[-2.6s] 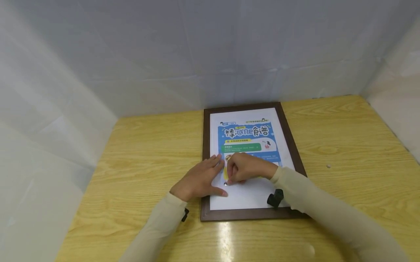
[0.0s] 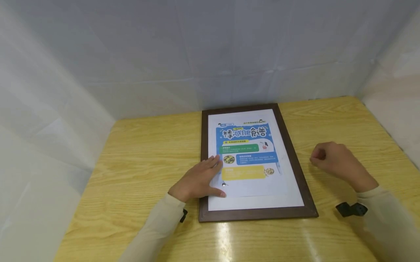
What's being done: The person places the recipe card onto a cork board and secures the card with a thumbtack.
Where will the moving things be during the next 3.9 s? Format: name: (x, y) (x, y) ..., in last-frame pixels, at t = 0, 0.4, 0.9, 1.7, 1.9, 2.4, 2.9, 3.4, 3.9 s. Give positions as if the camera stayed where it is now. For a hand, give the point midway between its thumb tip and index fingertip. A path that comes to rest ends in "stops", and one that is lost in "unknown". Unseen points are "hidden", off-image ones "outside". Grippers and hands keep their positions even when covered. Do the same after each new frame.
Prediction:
small silver thumbtack: (311, 161) (297, 162) (287, 168) (281, 164) (280, 166) (279, 167) (274, 173) (271, 177) (271, 180)
right hand: (303, 160) (290, 161) (281, 167) (276, 167) (275, 168) (272, 170) (268, 172) (266, 177) (265, 179)

